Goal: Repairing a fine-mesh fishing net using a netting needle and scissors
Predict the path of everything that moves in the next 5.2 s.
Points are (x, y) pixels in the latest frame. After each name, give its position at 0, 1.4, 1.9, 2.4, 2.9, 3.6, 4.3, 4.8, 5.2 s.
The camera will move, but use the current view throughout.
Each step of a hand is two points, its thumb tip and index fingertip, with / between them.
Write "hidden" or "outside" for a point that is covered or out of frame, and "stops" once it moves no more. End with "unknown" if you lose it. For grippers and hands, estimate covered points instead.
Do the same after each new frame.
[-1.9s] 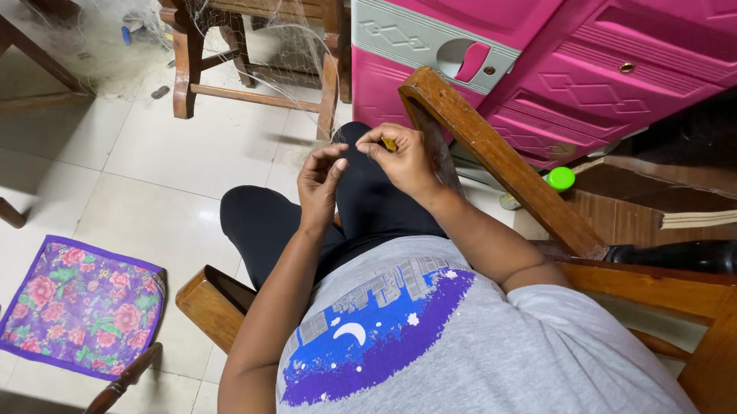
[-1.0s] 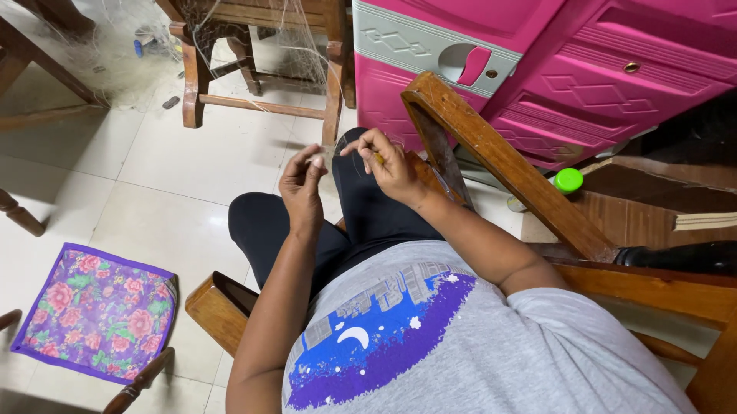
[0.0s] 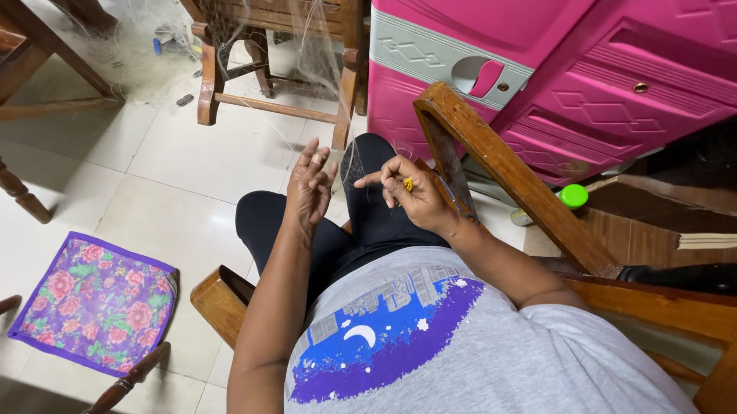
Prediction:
yellow netting needle: (409, 184) (411, 173) (412, 173) (416, 178) (415, 192) (426, 177) (406, 168) (391, 193) (390, 175)
left hand: (318, 157)/(317, 139) (275, 213)/(323, 142) (275, 217)/(328, 143) (320, 178)/(312, 143) (340, 149)/(317, 116) (348, 167)/(345, 162) (364, 175)/(364, 169) (361, 177)/(363, 171) (357, 171)/(358, 168)
right hand: (383, 177)/(383, 184) (387, 163)/(384, 172) (389, 164)/(386, 171) (395, 166)/(394, 176) (397, 180)/(396, 187) (409, 166)/(410, 173) (371, 165)/(372, 163) (370, 172)/(365, 171) (368, 168)/(363, 158)

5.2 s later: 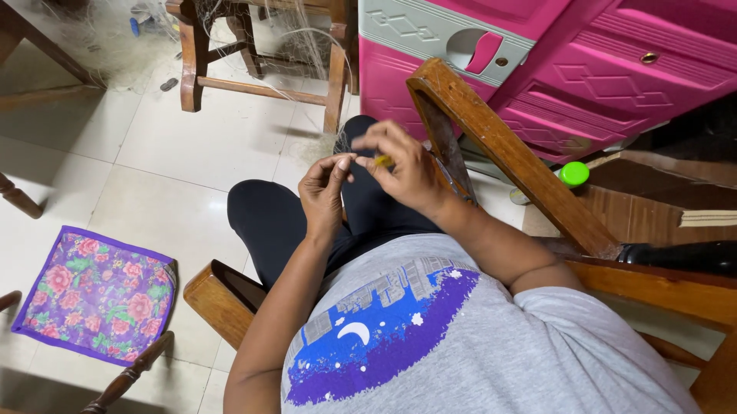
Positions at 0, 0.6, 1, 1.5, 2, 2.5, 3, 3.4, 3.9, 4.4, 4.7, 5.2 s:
yellow netting needle: (382, 161) (310, 73) (278, 96) (286, 97) (315, 123) (354, 217) (376, 210) (391, 221) (375, 177) (371, 149) (361, 156) (341, 201)
fine-mesh fishing net: (317, 74) (300, 63) (305, 64) (305, 63) (305, 66) (299, 73) (302, 78) (302, 78) (303, 79) (305, 80) stops
left hand: (348, 156)/(349, 153) (335, 161)/(335, 159) (328, 159)/(333, 158) (327, 160)/(331, 154) (322, 159)/(324, 159) (315, 156)/(318, 151) (319, 161)/(323, 155) (329, 163)/(331, 156) (326, 166)/(329, 165) (337, 171)/(339, 172) stops
right hand: (358, 154)/(353, 143) (322, 141)/(331, 139) (297, 141)/(311, 144) (310, 142)/(322, 144) (352, 167)/(340, 180) (355, 247)/(348, 250) (361, 210)/(349, 189) (353, 231)/(349, 231) (356, 207)/(331, 165) (347, 150)/(347, 141) (347, 161)/(345, 154) (339, 245)/(334, 241)

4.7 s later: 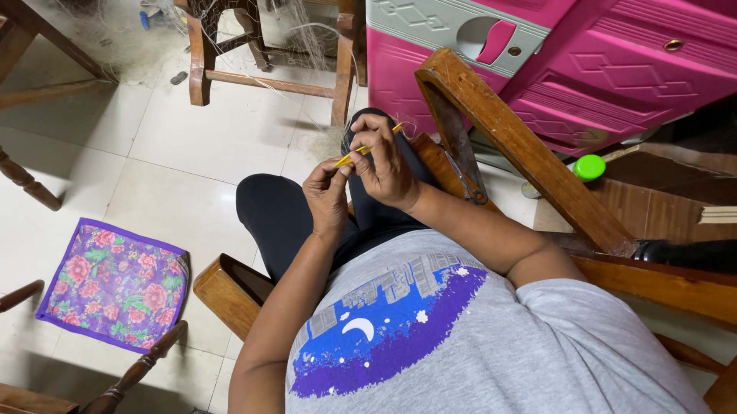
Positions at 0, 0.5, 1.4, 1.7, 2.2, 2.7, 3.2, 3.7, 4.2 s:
yellow netting needle: (367, 147) (347, 193) (384, 191) (403, 189) (374, 195) (384, 113) (361, 128) (355, 209) (381, 172)
left hand: (349, 164)/(347, 164) (350, 164)/(351, 161) (351, 161)/(353, 160) (320, 148)/(325, 145) (323, 148)/(326, 151) (332, 153)/(332, 151) (330, 153)/(330, 152) (341, 155)/(341, 156) (342, 156)/(338, 145)
right hand: (353, 153)/(351, 145) (345, 238)/(341, 233) (366, 181)/(359, 181) (394, 190)/(378, 178) (347, 229)/(341, 227) (353, 129)/(359, 133) (343, 161)/(336, 153) (357, 240)/(338, 236) (367, 178)/(360, 178)

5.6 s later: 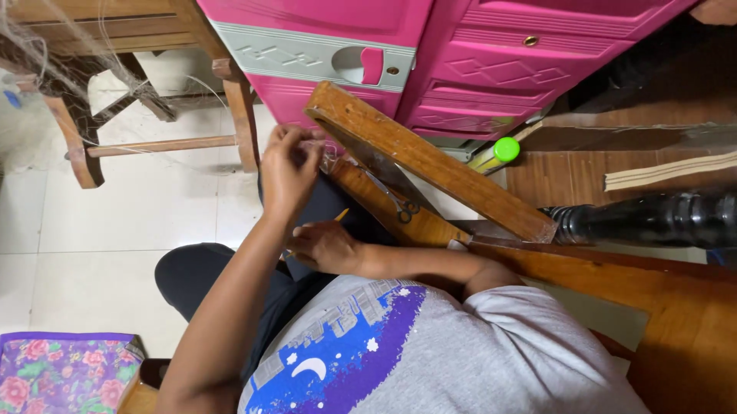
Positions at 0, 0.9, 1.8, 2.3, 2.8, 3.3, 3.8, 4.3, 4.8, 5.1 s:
yellow netting needle: (336, 220) (338, 228) (338, 224) (342, 224) (293, 183) (234, 197) (228, 205) (220, 216) stops
fine-mesh fishing net: (75, 75) (75, 75) (75, 75) (75, 75) (136, 91) (99, 128) (105, 143) (111, 155) (110, 153) (118, 148)
left hand: (324, 143)/(318, 138) (357, 135)/(345, 139) (354, 133)/(326, 130) (333, 134)/(317, 127) (242, 186)/(219, 181) (165, 231)/(152, 215) (128, 266)/(148, 225) (168, 249)/(173, 244) (147, 260)/(157, 263) (167, 259)/(160, 248)
right hand: (289, 252)/(293, 249) (287, 274)/(304, 257) (292, 260)/(309, 259) (298, 252)/(297, 243) (258, 195)/(252, 167) (194, 211)/(198, 207) (189, 224)/(193, 218) (184, 240)/(186, 234) (190, 238)/(190, 235) (195, 239)/(197, 233)

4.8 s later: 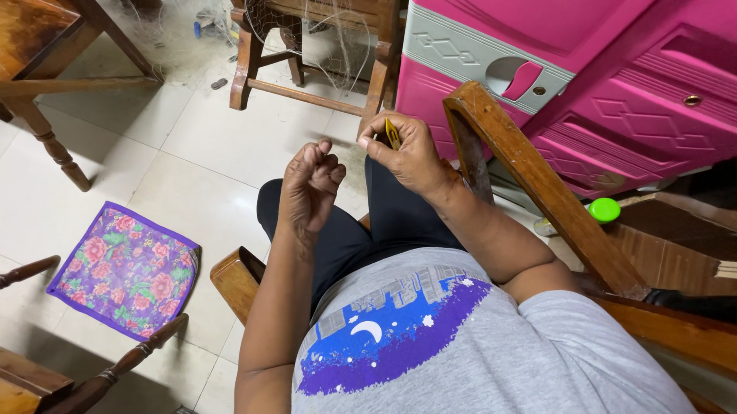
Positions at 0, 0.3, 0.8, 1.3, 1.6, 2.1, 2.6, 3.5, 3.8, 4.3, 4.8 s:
yellow netting needle: (391, 135) (392, 133) (388, 144) (389, 148) (390, 147) (389, 150) (387, 147) (378, 159) (373, 162) (419, 140) (357, 192)
fine-mesh fishing net: (328, 52) (332, 51) (334, 57) (339, 57) (341, 58) (340, 60) (338, 60) (344, 62) (346, 61) (324, 66) (303, 82)
left hand: (314, 146)/(319, 153) (325, 154)/(319, 145) (344, 154)/(348, 157) (344, 154)/(346, 159) (341, 154)/(341, 159) (354, 165)/(357, 164) (354, 165)/(355, 164) (356, 165)/(358, 168) (353, 168)/(354, 169) (320, 162)/(322, 163) (292, 180)/(295, 180)
right hand: (357, 141)/(359, 139) (360, 144)/(363, 141) (356, 159)/(360, 156) (359, 162)/(363, 160) (360, 161)/(363, 160) (359, 161)/(364, 164) (370, 161)/(364, 157) (374, 156)/(368, 159) (372, 161)/(368, 161) (436, 128)/(431, 124) (350, 203)/(345, 195)

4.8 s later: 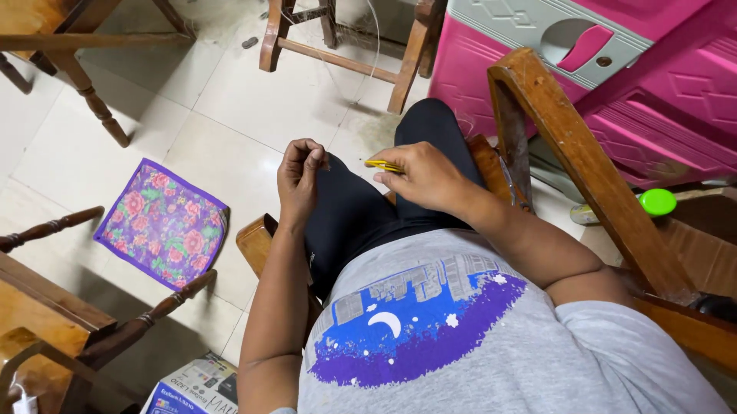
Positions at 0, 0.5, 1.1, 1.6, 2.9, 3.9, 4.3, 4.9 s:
yellow netting needle: (383, 166) (384, 151) (358, 159) (351, 162) (332, 170) (329, 152) (310, 170) (396, 206)
fine-mesh fishing net: (334, 40) (309, 44) (295, 60) (288, 54) (284, 59) (295, 43) (298, 41) (310, 29)
left hand: (317, 148)/(320, 148) (299, 152)/(299, 152) (268, 173)/(268, 164) (276, 169)/(280, 169) (280, 177)/(273, 175) (294, 170)/(299, 170) (308, 171)/(311, 172) (313, 155)/(320, 162)
right hand: (376, 177)/(371, 168) (365, 158)/(356, 155) (334, 169)/(325, 168) (325, 172)/(316, 170) (311, 184)/(301, 179) (310, 148)/(317, 142) (314, 160)/(322, 156) (397, 209)/(395, 204)

